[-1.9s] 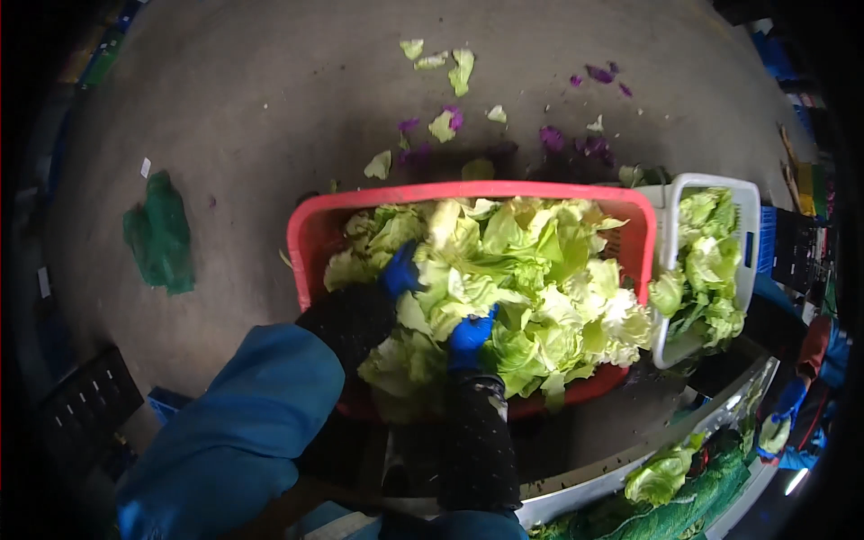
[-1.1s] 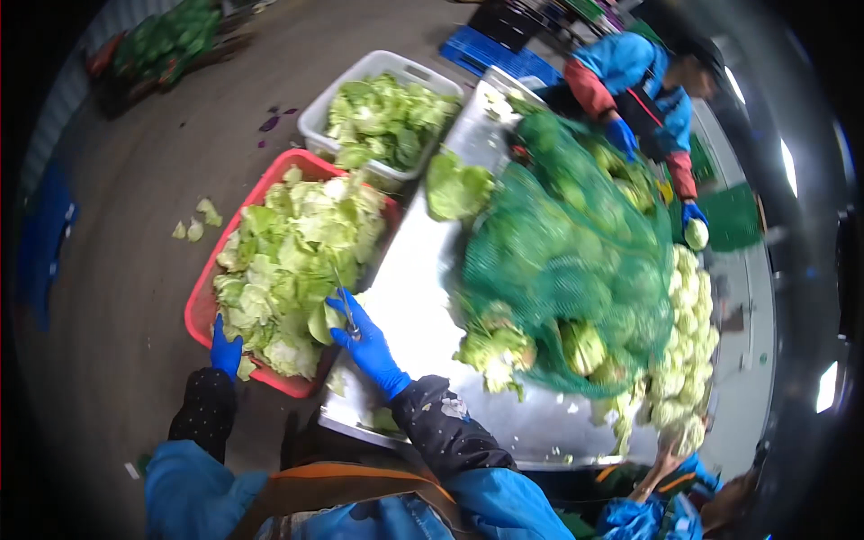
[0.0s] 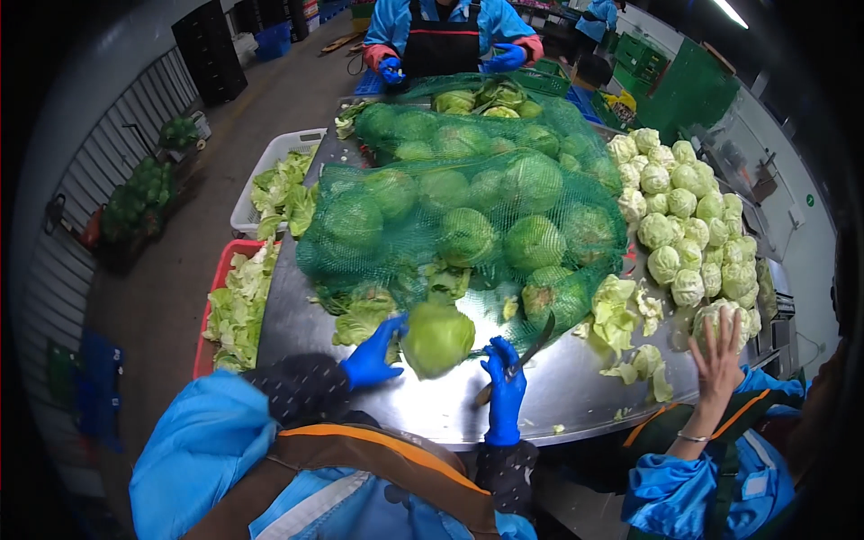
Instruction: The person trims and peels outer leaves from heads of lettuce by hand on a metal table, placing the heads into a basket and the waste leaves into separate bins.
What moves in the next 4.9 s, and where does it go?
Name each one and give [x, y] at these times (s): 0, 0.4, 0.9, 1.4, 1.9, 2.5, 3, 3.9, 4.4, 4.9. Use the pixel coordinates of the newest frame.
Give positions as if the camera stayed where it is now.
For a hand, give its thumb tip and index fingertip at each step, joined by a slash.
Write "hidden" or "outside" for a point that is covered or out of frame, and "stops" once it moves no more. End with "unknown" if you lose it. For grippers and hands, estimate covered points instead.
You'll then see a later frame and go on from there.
curved trimming knife: [520, 358] [427, 354] [419, 371] [400, 397] [423, 392] [409, 338] [405, 386] [413, 349] [425, 358] [435, 343]
head of lettuce: [436, 337] [354, 389] [351, 382] [367, 376] [363, 376] [369, 381] [354, 371] [357, 369] [363, 368] [354, 366]
pile of peeled lettuce leaves: hidden hidden hidden hidden hidden hidden hidden [327, 356] [332, 331] [332, 331]
left hand: [411, 375]/[407, 322] [358, 394]/[356, 357] [365, 412]/[362, 346] [384, 406]/[365, 346] [375, 412]/[365, 348] [395, 403]/[386, 332] [358, 375]/[341, 347] [339, 333]/[322, 310] [386, 391]/[371, 325] [376, 382]/[347, 334]
right hand: [489, 360]/[495, 345] [397, 366]/[403, 352] [407, 395]/[418, 382] [409, 424]/[411, 420] [416, 397]/[423, 391] [414, 365]/[421, 349] [383, 398]/[409, 364] [386, 383]/[403, 353] [412, 372]/[426, 354] [424, 352]/[441, 341]

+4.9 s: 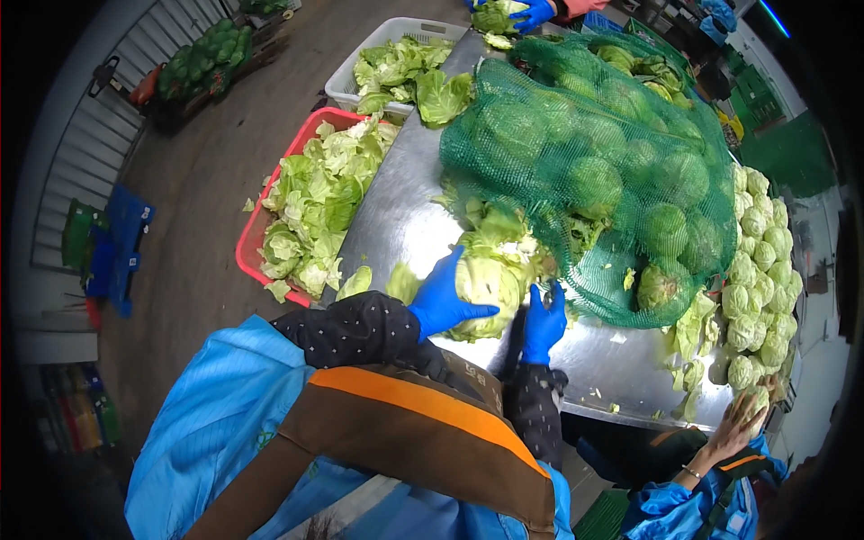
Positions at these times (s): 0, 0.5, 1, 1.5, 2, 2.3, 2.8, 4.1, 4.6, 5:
curved trimming knife: [547, 286] [524, 300] [538, 278] [564, 276] [531, 302] [520, 309] [545, 274] [535, 283] [521, 283] [536, 268]
head of lettuce: [483, 292] [493, 299] [497, 303] [477, 302] [494, 295] [501, 295] [493, 308] [477, 288] [483, 295] [469, 290]
left hand: [495, 313]/[469, 249] [508, 321]/[505, 252] [503, 332]/[499, 260] [474, 335]/[460, 264] [487, 327]/[504, 250] [502, 326]/[509, 256] [487, 341]/[495, 265] [483, 329]/[479, 245] [484, 334]/[479, 254] [455, 327]/[451, 253]
right hand: [535, 292]/[551, 285] [525, 324]/[534, 310] [533, 308]/[545, 296] [546, 290]/[566, 290] [522, 317]/[537, 300] [520, 331]/[535, 315] [530, 299]/[547, 293] [512, 313]/[541, 283] [512, 301]/[532, 285] [518, 272]/[539, 256]

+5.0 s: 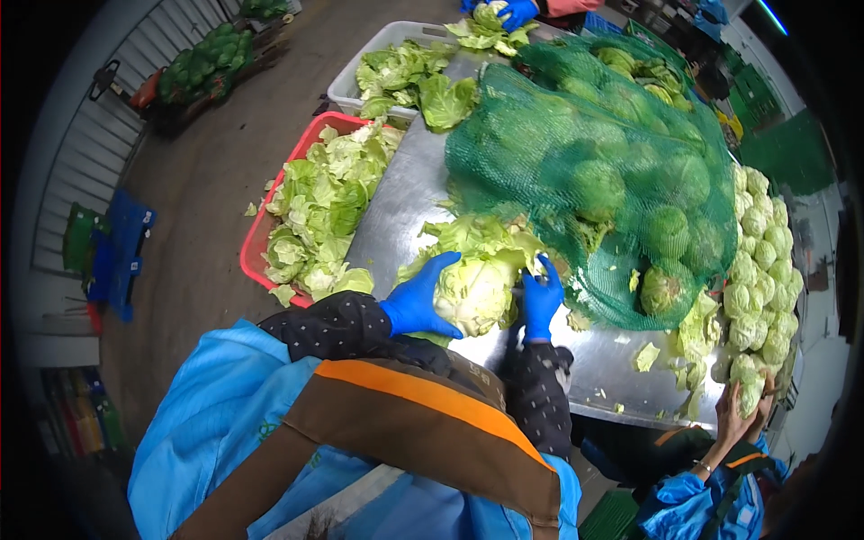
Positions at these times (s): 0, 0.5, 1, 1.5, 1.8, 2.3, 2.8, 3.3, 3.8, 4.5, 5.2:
curved trimming knife: [539, 270] [502, 313] [499, 312] [507, 299] [529, 278] [508, 302] [517, 300] [521, 306] [519, 265] [537, 280] [489, 268]
head of lettuce: [474, 293] [456, 287] [456, 287] [462, 288] [477, 281] [482, 284] [488, 288] [479, 287] [478, 289] [437, 273] [434, 263]
left hand: [461, 330]/[455, 257] [455, 257]/[448, 252] [459, 262]/[467, 246] [439, 228]/[434, 196] [468, 314]/[496, 244] [492, 316]/[492, 239] [495, 315]/[499, 241] [483, 320]/[481, 245] [482, 325]/[482, 252] [441, 314]/[406, 244] [428, 276]/[398, 226]
right hand: [521, 274]/[541, 258] [469, 320]/[502, 282] [467, 319]/[500, 281] [474, 315]/[500, 275] [502, 286]/[522, 257] [505, 339]/[511, 330] [510, 328]/[520, 322] [511, 313]/[529, 295] [509, 295]/[525, 282] [511, 287]/[541, 275] [477, 300]/[490, 284]

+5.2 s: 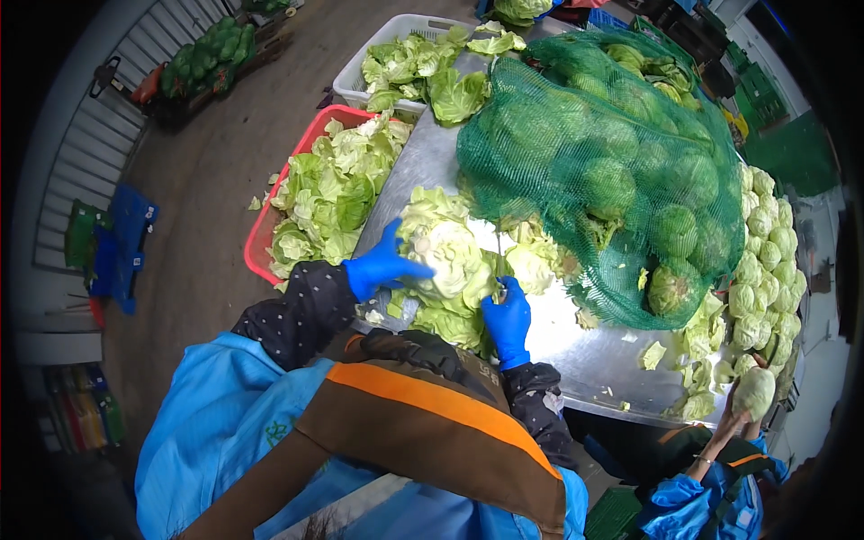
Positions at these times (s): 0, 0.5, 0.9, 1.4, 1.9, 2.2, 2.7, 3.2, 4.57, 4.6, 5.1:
curved trimming knife: [499, 265] [506, 259] [550, 267] [528, 302] [534, 302] [537, 252] [533, 285] [518, 275] [484, 254] stops
head of lettuce: [445, 259] [427, 247] [496, 264] [507, 293] [501, 295] [494, 300] [492, 291] [462, 269] [410, 243] [408, 242] [440, 267]
left hand: [440, 272]/[408, 220] [422, 244]/[413, 215] [470, 303]/[477, 200] [495, 328]/[504, 254] [499, 325]/[492, 254] [487, 334]/[486, 263] [483, 327]/[468, 256] [448, 292]/[449, 226] [396, 237]/[407, 221] [385, 228]/[408, 220] [435, 284]/[433, 225]
right hand: [488, 297]/[501, 280] [493, 291]/[510, 275] [500, 318]/[517, 272] [522, 329]/[540, 307] [524, 312]/[537, 298] [527, 283]/[545, 281] [507, 317]/[542, 295] [505, 310]/[514, 300] [482, 284]/[489, 265] [485, 284]/[493, 267] [465, 291]/[482, 271]

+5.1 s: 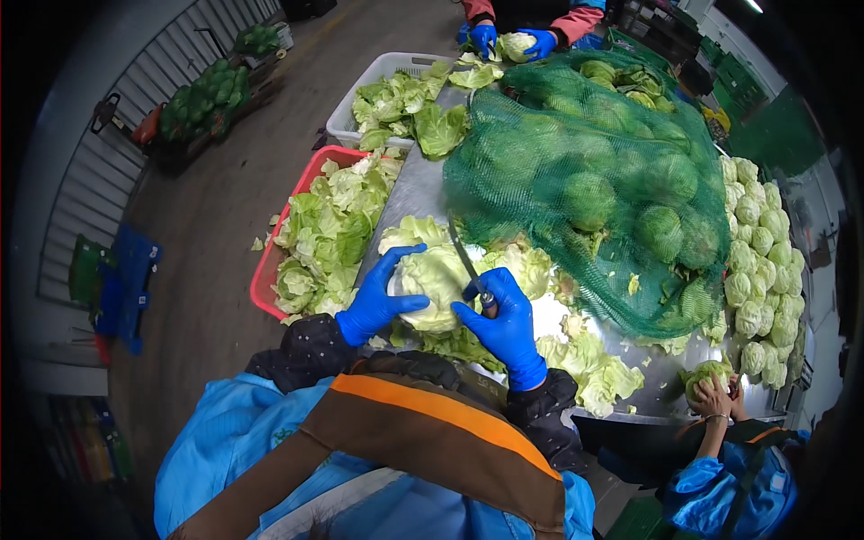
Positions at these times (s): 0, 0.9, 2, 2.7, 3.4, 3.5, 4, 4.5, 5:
curved trimming knife: [470, 267] [525, 288] [548, 334] [722, 327] [611, 305] [609, 348] [533, 296] [431, 231] [543, 363]
head of lettuce: [432, 288] [450, 296] [520, 308] [742, 297] hidden hidden hidden hidden hidden
pile of peeled lettuce leaves: [452, 304] [452, 304] [452, 304] [465, 289] [461, 289] [441, 297] [382, 264] [339, 233] [333, 197]
left hand: [428, 304]/[423, 251] [440, 285]/[461, 264] [510, 305]/[507, 269] [486, 367]/[507, 317] [491, 362]/[509, 311] [492, 361]/[505, 311] [413, 323]/[420, 275] [318, 264]/[309, 238] [525, 252]/[542, 234]
right hand: [456, 308]/[470, 288] [505, 320]/[507, 279] [556, 325]/[523, 316] [743, 316]/[736, 294] [624, 321]/[625, 294] [601, 358]/[614, 333] [459, 299]/[460, 269] [412, 253]/[416, 228] [508, 371]/[519, 359]

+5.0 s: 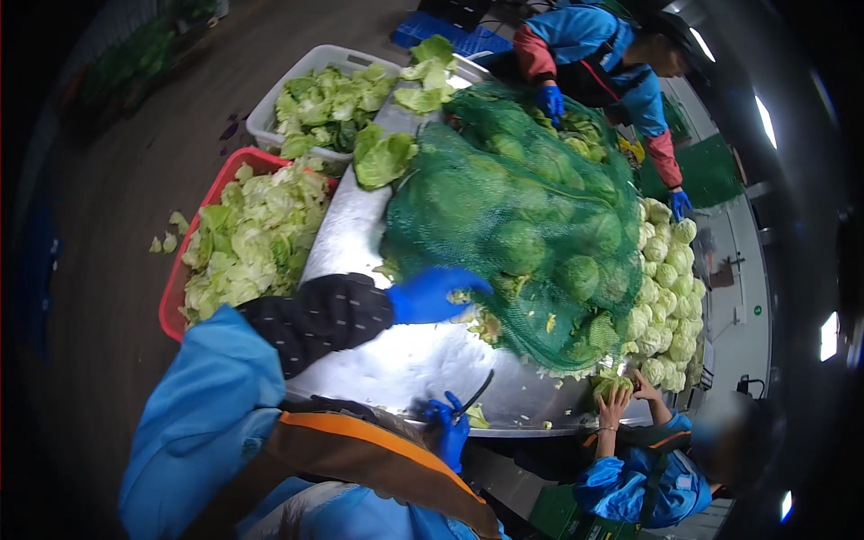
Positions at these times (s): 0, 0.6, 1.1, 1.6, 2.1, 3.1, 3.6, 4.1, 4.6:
curved trimming knife: [474, 397] [488, 424] [470, 393] [427, 370] [434, 357] [451, 347] [449, 352] [438, 353] [454, 330]
head of lettuce: [518, 248] [519, 248] [419, 355] [426, 359] [421, 361] [404, 372] [424, 358] stops
left hand: [467, 308]/[483, 290] [521, 266]/[501, 233] [422, 384]/[420, 315] [427, 388]/[412, 327] [420, 388]/[408, 327] [364, 323]/[365, 313] [432, 379]/[411, 317] [432, 375]/[409, 315] [437, 381]/[415, 322]
right hand: [443, 407]/[449, 393] [484, 417]/[486, 409] [464, 406]/[469, 392] [435, 396]/[437, 391] [426, 363]/[423, 369] [421, 382]/[434, 350] [449, 379]/[462, 355] [441, 371]/[454, 352] [451, 360]/[462, 342]

